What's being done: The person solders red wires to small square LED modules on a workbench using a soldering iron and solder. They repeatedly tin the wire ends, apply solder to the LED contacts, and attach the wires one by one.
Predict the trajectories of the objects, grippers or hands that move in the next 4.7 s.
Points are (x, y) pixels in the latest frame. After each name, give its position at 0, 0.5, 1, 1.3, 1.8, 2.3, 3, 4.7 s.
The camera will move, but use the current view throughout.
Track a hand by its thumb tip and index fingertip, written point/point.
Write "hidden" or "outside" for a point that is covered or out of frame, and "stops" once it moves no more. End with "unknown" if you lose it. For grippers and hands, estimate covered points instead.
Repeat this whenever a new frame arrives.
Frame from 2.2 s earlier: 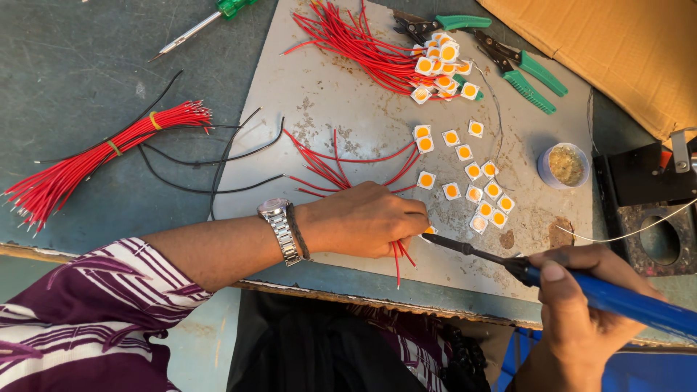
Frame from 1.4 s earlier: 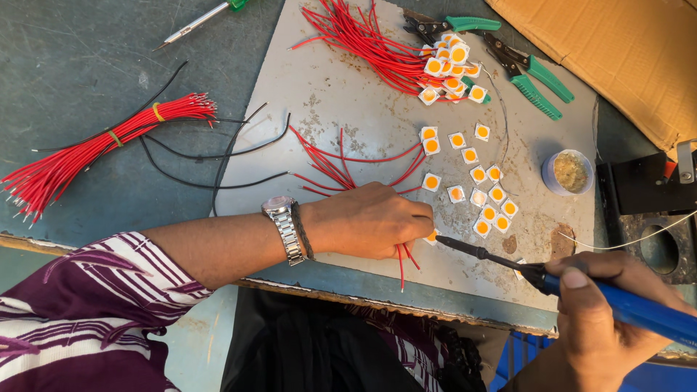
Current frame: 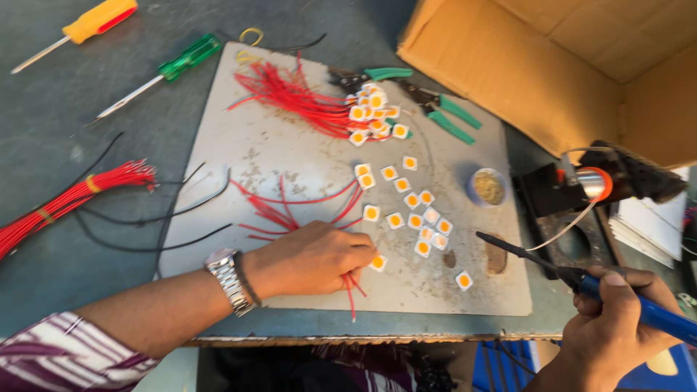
blue soldering iron: (594, 285) (554, 266) (505, 268) (498, 260) (631, 297) (609, 294) (597, 285) (619, 291)
right hand: (610, 280)/(599, 288) (557, 253)/(548, 257) (506, 255)/(503, 255) (494, 245)/(491, 245) (630, 281)/(618, 290) (608, 275)/(595, 284) (593, 267)/(583, 276) (625, 281)/(612, 288)

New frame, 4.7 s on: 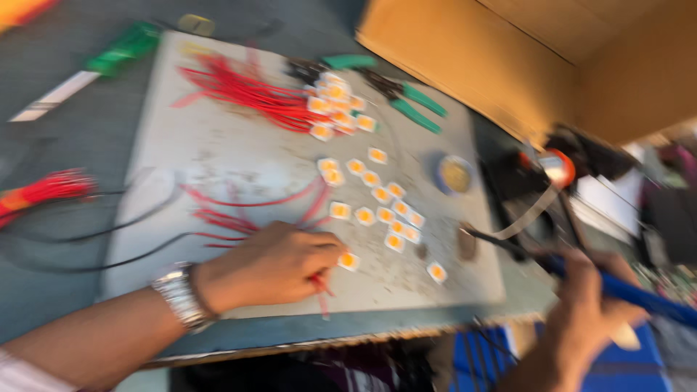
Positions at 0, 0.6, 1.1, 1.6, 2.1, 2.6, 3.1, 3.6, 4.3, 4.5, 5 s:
blue soldering iron: (577, 272) (575, 269) (573, 266) (563, 273) (510, 273) (427, 233) (384, 210) (391, 213) (392, 215) (385, 219) (376, 231)
small bunch of loose red wires: (261, 233) (262, 230) (262, 227) (256, 225) (256, 240) (238, 215) (246, 230) (249, 225) (259, 223) (255, 228) (246, 237)
square white and orange LED module: (348, 261) hidden hidden (350, 225) (345, 223) (329, 200) stops
square white and orange LED module: (365, 216) (365, 216) (365, 216) (365, 216) (365, 216) (365, 216) (361, 231) (359, 238) (358, 238) (353, 243) (344, 252)

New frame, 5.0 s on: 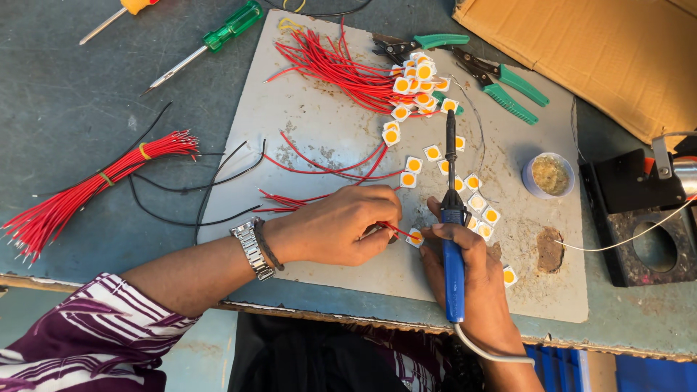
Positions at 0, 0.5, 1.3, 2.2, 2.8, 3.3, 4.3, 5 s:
blue soldering iron: (452, 221) (446, 224) (575, 262) (544, 285) (545, 287) (538, 282) (584, 278) (573, 266)
small bunch of loose red wires: (327, 208) (327, 211) (330, 209) (333, 208) (334, 208) (334, 208) (338, 206) (339, 198)
left hand: (387, 239)/(386, 232) (384, 255)/(386, 242) (385, 252)/(396, 241) (387, 254)/(396, 240) (391, 255)/(394, 242) (392, 254)/(393, 241) (393, 253)/(394, 240) (401, 235)/(406, 219)
right hand: (423, 252)/(446, 227) (418, 259)/(434, 231) (576, 289)/(588, 254) (526, 266)/(524, 267) (525, 270)/(526, 267) (510, 264)/(513, 259) (605, 273)/(595, 270) (588, 271)/(578, 264)

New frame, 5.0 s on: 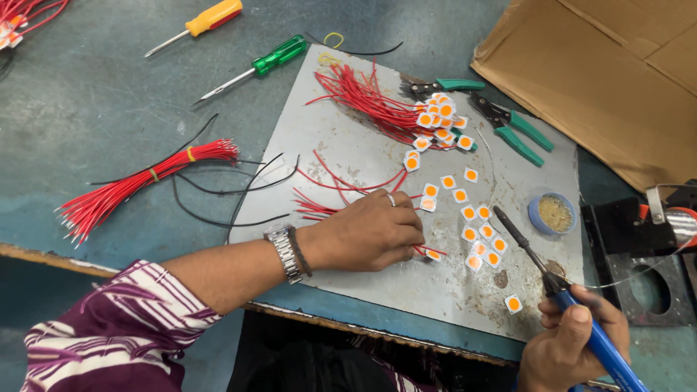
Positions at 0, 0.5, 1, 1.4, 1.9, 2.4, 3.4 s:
green-handled screwdriver: (254, 70) (257, 69) (284, 22) (378, 100) (377, 77) (382, 118) (393, 153)
left hand: (409, 259)/(415, 244) (263, 52)/(240, 36) (284, 41)/(281, 35) (367, 115)/(359, 114) (362, 95)/(356, 100) (367, 128)/(366, 127) (378, 149)/(377, 142)
right hand: (582, 310)/(573, 304) (589, 306)/(582, 294) (581, 312)/(573, 302) (585, 311)/(575, 302) (592, 312)/(581, 297) (591, 311)/(579, 298) (581, 302)/(573, 288)

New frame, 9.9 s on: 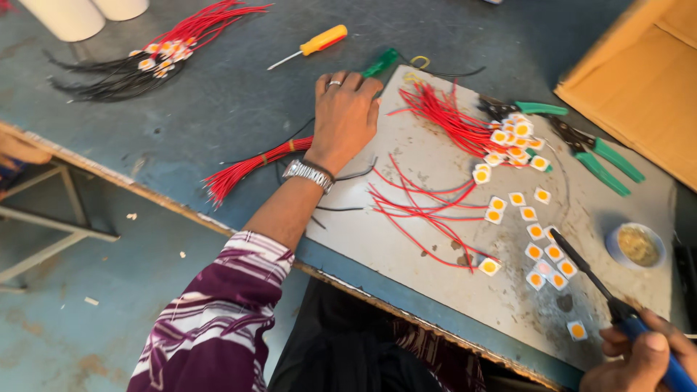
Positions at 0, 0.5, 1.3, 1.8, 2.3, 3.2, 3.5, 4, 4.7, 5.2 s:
blue soldering iron: (632, 324) (625, 342) (614, 349) (600, 341) (607, 336) (609, 334) (619, 327) (571, 302) (522, 291) (525, 291)
green-handled screwdriver: (363, 76) (349, 83) stops
small bunch of loose red wires: (425, 215) (425, 215) (425, 215) (422, 206) (406, 218) (402, 221) (420, 203) (417, 247) (427, 244) (431, 252)
square white and orange LED module: (536, 280) (536, 280) (536, 280) (536, 280) (536, 280) (536, 280) (536, 280) (503, 291) (477, 288) hidden
left hand: (376, 102)/(379, 88) (450, 226)/(462, 221) (464, 246)/(464, 238) (463, 273)/(451, 245) (441, 199)/(434, 202) (425, 256)/(419, 247) (442, 216)/(438, 211) (457, 296)/(449, 290) (470, 275)/(471, 266) (462, 295)/(473, 283)
right hand: (649, 346)/(640, 333) (631, 342)/(626, 329) (620, 352)/(615, 339) (608, 346)/(604, 334) (612, 340)/(606, 329) (613, 336)/(616, 325) (590, 331)/(621, 307) (514, 307)/(560, 295) (477, 306)/(515, 286) (475, 303)/(518, 288)

